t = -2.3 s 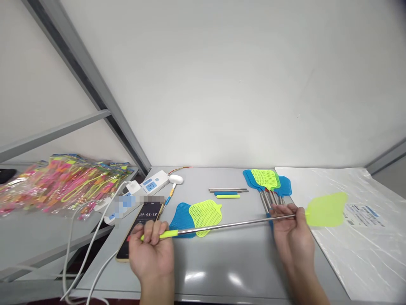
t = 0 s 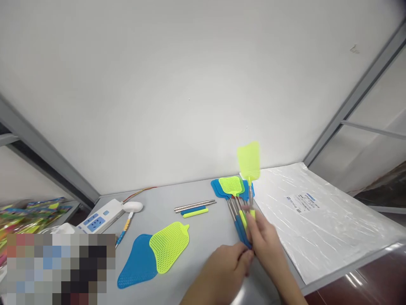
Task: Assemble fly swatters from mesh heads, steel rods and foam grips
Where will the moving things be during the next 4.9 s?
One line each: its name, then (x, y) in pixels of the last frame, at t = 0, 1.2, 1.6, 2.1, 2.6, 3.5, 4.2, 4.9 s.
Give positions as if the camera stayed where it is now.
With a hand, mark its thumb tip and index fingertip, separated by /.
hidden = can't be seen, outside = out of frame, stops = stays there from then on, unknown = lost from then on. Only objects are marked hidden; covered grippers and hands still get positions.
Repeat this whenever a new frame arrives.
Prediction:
green fly swatter with green grip: (251, 193) (240, 206) stops
left hand: (247, 248)/(252, 266) (234, 239)/(236, 247) (244, 246)/(248, 230) (252, 245)/(251, 223) (251, 244)/(253, 224) (250, 245)/(249, 221) (249, 244)/(249, 222) (197, 250)/(193, 232)
right hand: (249, 216)/(244, 207) (253, 218)/(249, 212) (252, 215)/(248, 209) (252, 219)/(249, 213) (253, 219)/(250, 212) (252, 220)/(249, 213) (251, 220)/(250, 214) (217, 220)/(215, 217)

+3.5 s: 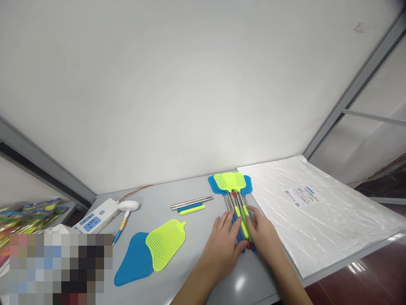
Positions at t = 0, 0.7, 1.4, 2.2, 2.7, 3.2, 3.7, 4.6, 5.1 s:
green mesh head: (166, 242) (166, 242) (169, 241) (191, 245) (194, 248) (195, 250) (193, 247) stops
blue mesh head: (134, 258) (134, 258) (134, 258) (134, 258) (134, 258) (134, 258) (128, 264) (135, 289) (137, 294)
telescopic steel rod: (191, 201) (191, 201) (191, 201) (188, 194) (195, 210) (195, 209) (221, 224) (202, 276) outside
blue foam grip: (190, 207) (190, 207) (190, 207) (190, 207) (190, 207) (187, 209) (214, 211) (195, 253) outside
left hand: (245, 241)/(245, 218) (245, 240)/(245, 218) (192, 248)/(189, 230) (205, 261)/(206, 251) (189, 255)/(196, 252) (189, 252)/(198, 249) (166, 245)/(173, 238) (155, 292)/(160, 269) outside
right hand: (248, 216)/(246, 209) (247, 216)/(246, 210) (212, 217)/(210, 214) (191, 195)/(189, 195) (195, 209)/(194, 210) (193, 209)/(192, 207) (213, 215)/(214, 210) (199, 258)/(191, 251) outside

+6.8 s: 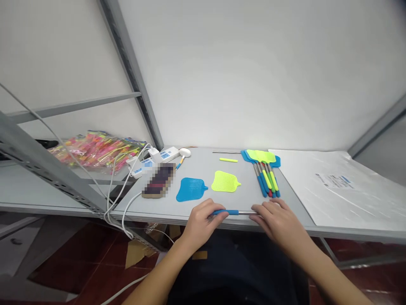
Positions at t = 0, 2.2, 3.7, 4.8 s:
blue mesh head: (192, 189) (189, 189) (256, 149) (258, 150)
telescopic steel rod: (251, 213) (188, 140) (230, 160) (232, 162)
blue foam grip: (226, 213) (182, 158) hidden hidden
left hand: (226, 212)/(227, 212) (189, 149)/(191, 155) (225, 164)/(223, 170) (225, 165)/(226, 171)
right hand: (252, 214)/(252, 210) (188, 191)/(194, 181) (257, 152)/(256, 158) (257, 153)/(255, 159)

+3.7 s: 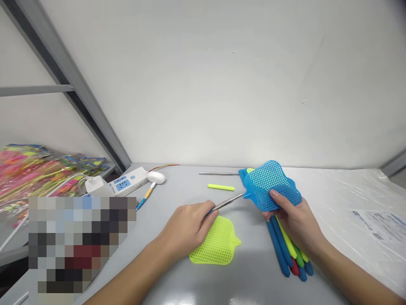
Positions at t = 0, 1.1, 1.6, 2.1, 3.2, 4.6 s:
blue mesh head: (269, 186) (271, 184) (272, 189) (278, 191) (272, 204) (289, 184)
telescopic steel rod: (225, 202) (229, 206) (230, 210) (234, 213) (227, 211) (237, 202)
left hand: (216, 212)/(213, 219) (216, 215)/(218, 221) (219, 219)/(215, 224) (220, 222)/(220, 219) (214, 217)/(214, 211) (210, 214)/(206, 222)
right hand: (272, 191)/(268, 199) (271, 193)/(267, 201) (270, 200)/(277, 221) (280, 207)/(283, 227) (270, 213)/(266, 209) (294, 184)/(285, 174)

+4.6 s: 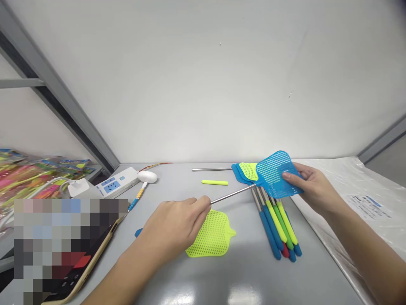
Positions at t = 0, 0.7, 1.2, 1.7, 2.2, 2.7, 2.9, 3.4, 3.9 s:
blue mesh head: (278, 175) (314, 190) (323, 166) (363, 182) (372, 163) (400, 171) (394, 172) hidden hidden
telescopic steel rod: (230, 196) (241, 215) (245, 193) (271, 204) (261, 187) (296, 194) (296, 194) (297, 201) (299, 186)
blue foam grip: (149, 229) (166, 240) (150, 226) (169, 229) (163, 227) (158, 224) (160, 222) (171, 226) (154, 216)
left hand: (204, 209)/(201, 217) (217, 227)/(217, 233) (203, 209)/(200, 220) (219, 221)/(217, 225) (197, 204)/(193, 211) (212, 213)/(207, 217) (215, 214)/(208, 217) (227, 219)/(217, 223) (211, 210)/(198, 214)
right hand: (283, 174)/(274, 166) (246, 215)/(234, 214) (271, 183)/(264, 187) (243, 213)/(247, 212) (271, 185)/(273, 186) (254, 201)/(254, 198) (250, 204)/(251, 202) (241, 214)/(246, 213) (262, 197)/(270, 196)

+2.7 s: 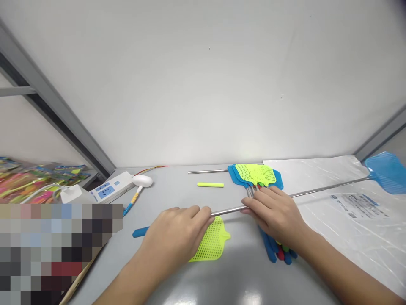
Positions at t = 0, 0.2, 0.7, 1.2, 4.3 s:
blue mesh head: (388, 172) (383, 173) hidden hidden (377, 181)
telescopic steel rod: (289, 197) (288, 196) (290, 203) (292, 188) (251, 190)
blue foam grip: (149, 230) (151, 228) (164, 232) (146, 222) (146, 197)
left hand: (205, 218)/(200, 221) (208, 218)/(202, 222) (220, 224)/(211, 227) (204, 214)/(192, 219) (133, 186)/(140, 194)
right hand: (247, 205)/(248, 201) (243, 208)/(245, 205) (234, 218)/(240, 216) (256, 200)/(264, 199) (256, 188)/(250, 186)

